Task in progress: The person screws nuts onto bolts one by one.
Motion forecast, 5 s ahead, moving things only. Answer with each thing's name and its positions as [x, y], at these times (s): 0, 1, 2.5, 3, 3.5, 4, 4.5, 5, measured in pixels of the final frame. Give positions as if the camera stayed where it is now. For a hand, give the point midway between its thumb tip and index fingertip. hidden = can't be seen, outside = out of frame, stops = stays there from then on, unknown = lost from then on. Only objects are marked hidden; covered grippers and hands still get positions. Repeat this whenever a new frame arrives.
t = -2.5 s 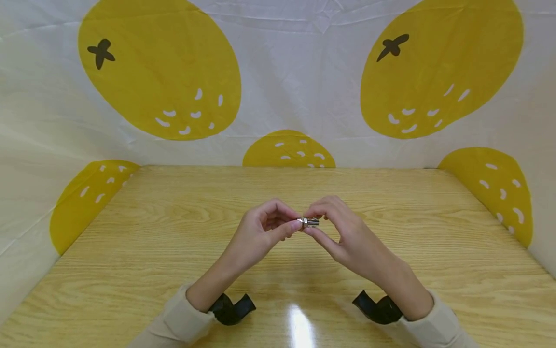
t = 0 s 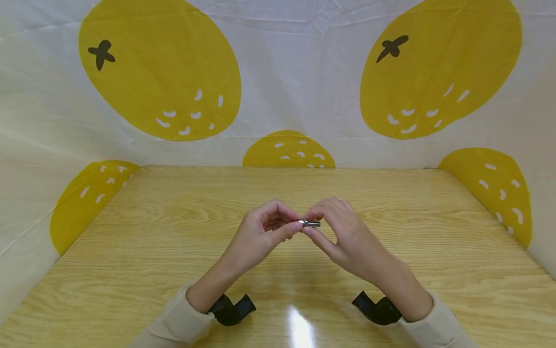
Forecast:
silver bolt: [310, 223] [310, 223] [266, 213] [257, 225] stops
silver hex nut: [304, 222] [304, 223] [264, 213] [254, 224] stops
left hand: [301, 226] [301, 225] [262, 214] [251, 224] [247, 226] [256, 219] [302, 214] [315, 223]
right hand: [303, 229] [303, 229] [314, 216] [317, 215] stops

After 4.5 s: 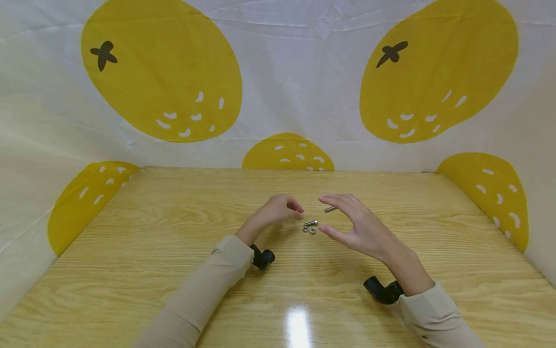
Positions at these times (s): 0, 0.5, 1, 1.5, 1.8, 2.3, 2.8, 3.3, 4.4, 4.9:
silver bolt: [312, 223] [315, 222] [314, 222] [311, 214] [299, 216] [290, 231] [289, 228] [289, 230] [287, 231] [295, 230]
left hand: [302, 217] [315, 225] [315, 225] [314, 213] [302, 214] [289, 229] [281, 230] [281, 237] [280, 236] [288, 235]
right hand: [320, 216] [321, 216] [321, 217] [319, 218] [316, 220] [310, 222] [304, 226] [304, 233] [302, 227] [308, 233]

